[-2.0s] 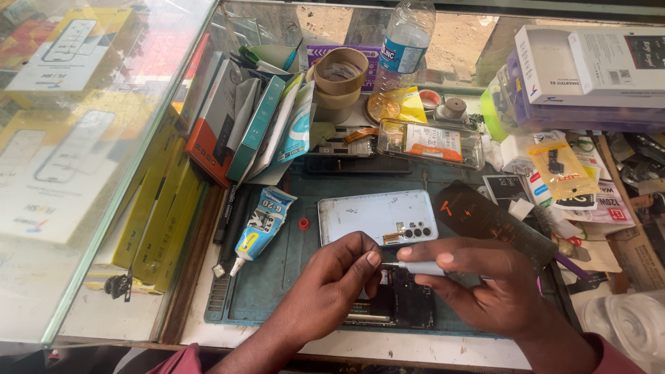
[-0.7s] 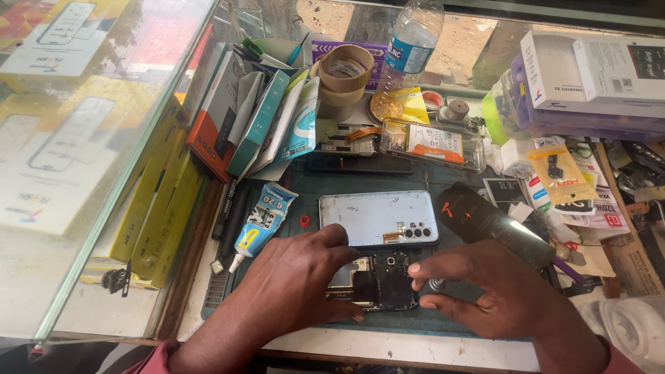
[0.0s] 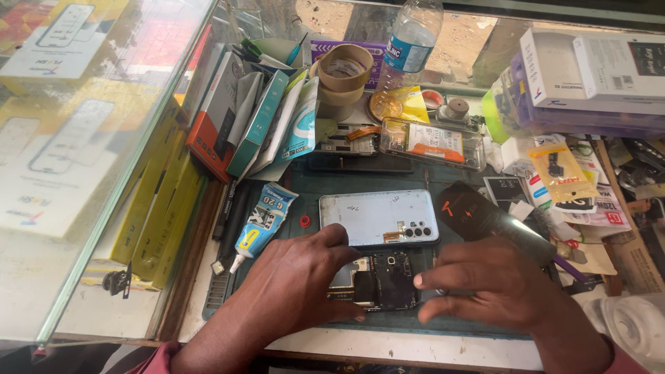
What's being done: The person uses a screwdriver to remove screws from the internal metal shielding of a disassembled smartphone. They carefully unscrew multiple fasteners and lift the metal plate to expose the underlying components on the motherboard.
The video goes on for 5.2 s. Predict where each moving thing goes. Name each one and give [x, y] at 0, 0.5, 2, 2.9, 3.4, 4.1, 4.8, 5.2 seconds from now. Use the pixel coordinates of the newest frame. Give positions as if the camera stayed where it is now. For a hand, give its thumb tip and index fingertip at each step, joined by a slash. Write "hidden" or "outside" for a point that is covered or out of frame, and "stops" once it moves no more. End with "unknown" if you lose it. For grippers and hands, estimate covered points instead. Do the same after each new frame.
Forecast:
small grey precision screwdriver: [437, 291] [439, 289] [437, 292] [431, 300] [468, 306] [464, 219] [464, 229] [463, 228]
left hand: [354, 321]/[353, 260] [356, 319]/[356, 261] [360, 320]/[359, 262] [359, 323]/[360, 261] [358, 320]/[357, 259] [345, 248]/[338, 192] [342, 251]/[339, 188] [332, 234]/[338, 186]
right hand: [432, 319]/[413, 279] [442, 315]/[430, 284] [430, 317]/[416, 288] [429, 318]/[419, 292] [449, 336]/[441, 311] [447, 225]/[445, 205] [441, 232]/[442, 207] [445, 231]/[446, 208]

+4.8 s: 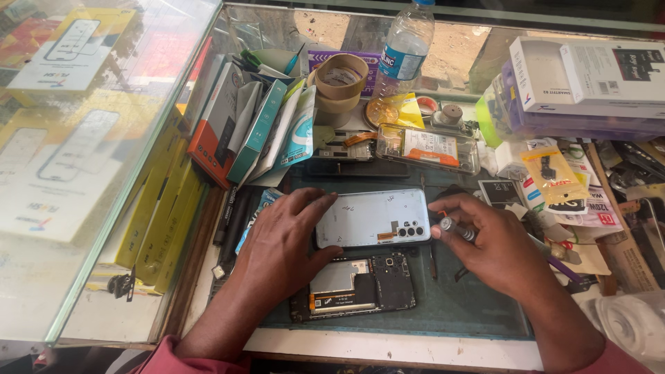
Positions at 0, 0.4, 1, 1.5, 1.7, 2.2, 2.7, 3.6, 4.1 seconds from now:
small grey precision screwdriver: [458, 230] [457, 229] [442, 247] [441, 250] [459, 237] [456, 250] [422, 268] [405, 268] [394, 267]
light blue phone back cover: [372, 218] [369, 220] [349, 200] [348, 219] [350, 222] [357, 241] [358, 236] [352, 238] [349, 236]
left hand: [339, 253]/[334, 192] [328, 237]/[332, 189] [300, 205]/[307, 181] [286, 212]/[300, 192] [292, 219]/[308, 201] [311, 242]/[324, 222] [322, 234]/[327, 221] [321, 243]/[327, 219] [328, 245]/[331, 210]
right hand: [436, 233]/[436, 208] [439, 231]/[440, 209] [423, 251]/[419, 236] [420, 257]/[425, 242] [435, 241]/[427, 225] [423, 248]/[425, 234] [405, 265]/[395, 240] [403, 271]/[382, 245] [391, 271]/[379, 254]

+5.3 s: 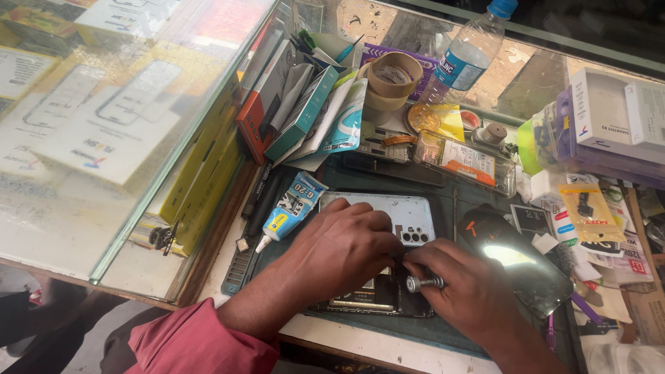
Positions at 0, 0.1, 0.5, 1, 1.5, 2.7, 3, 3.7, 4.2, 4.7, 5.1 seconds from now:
small grey precision screwdriver: [425, 283] [426, 287] [424, 292] [421, 289] [431, 299] [434, 300] [449, 304] [440, 297] [440, 298] [435, 301] [432, 298]
left hand: [389, 262]/[392, 255] [390, 269]/[391, 262] [387, 269]/[384, 265] [385, 266]/[386, 268] [388, 267]/[383, 269] [382, 288]/[367, 296] [385, 298]/[381, 289] [390, 297]/[381, 282] [399, 314]/[388, 278] [397, 321]/[388, 280] [393, 306]/[392, 275]
right hand: [420, 280]/[414, 260] [418, 283]/[413, 263] [419, 290]/[412, 268] [416, 288]/[406, 265] [428, 300]/[409, 276] [432, 301]/[412, 274] [425, 327]/[421, 280] [414, 333]/[418, 268] [414, 336]/[421, 265] [414, 336]/[419, 274] [412, 335]/[417, 273]

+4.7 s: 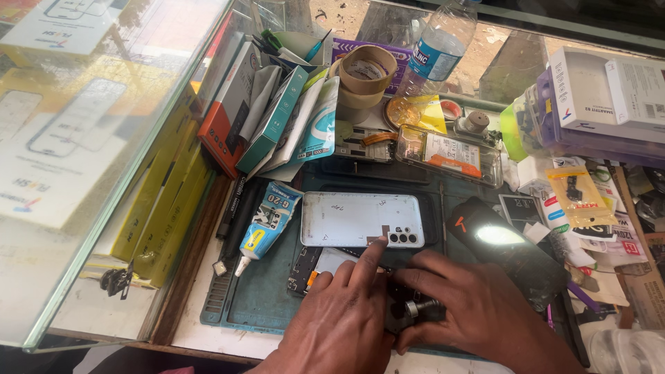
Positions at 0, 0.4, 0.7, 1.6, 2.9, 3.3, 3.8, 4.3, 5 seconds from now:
left hand: [384, 332]/[373, 289] [378, 319]/[375, 285] [375, 290]/[380, 281] [361, 293]/[383, 279] [375, 335]/[376, 274] [379, 337]/[376, 274] [369, 327]/[376, 285] [364, 300]/[375, 275] [370, 322]/[369, 281]

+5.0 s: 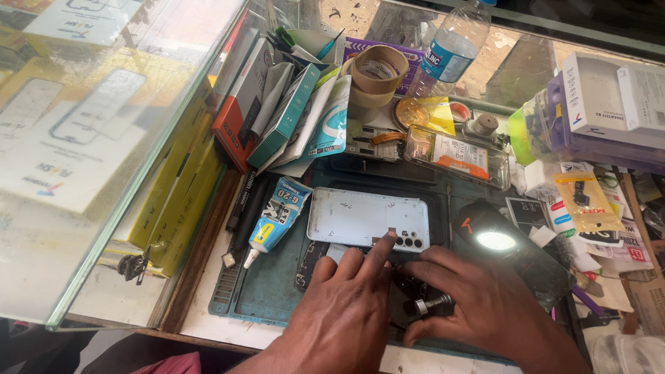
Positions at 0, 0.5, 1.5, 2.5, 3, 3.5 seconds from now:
small grey precision screwdriver: [432, 303] [430, 301] [432, 302] [430, 302] [477, 268] [492, 224]
left hand: [376, 316]/[376, 276] [375, 324]/[373, 271] [373, 328]/[367, 281] [372, 316]/[376, 263] [379, 317]/[380, 277] [392, 333]/[396, 276]
right hand: [412, 341]/[413, 269] [408, 340]/[410, 273] [407, 338]/[413, 266] [401, 334]/[402, 262] [433, 273]/[445, 226] [482, 232]/[487, 196]

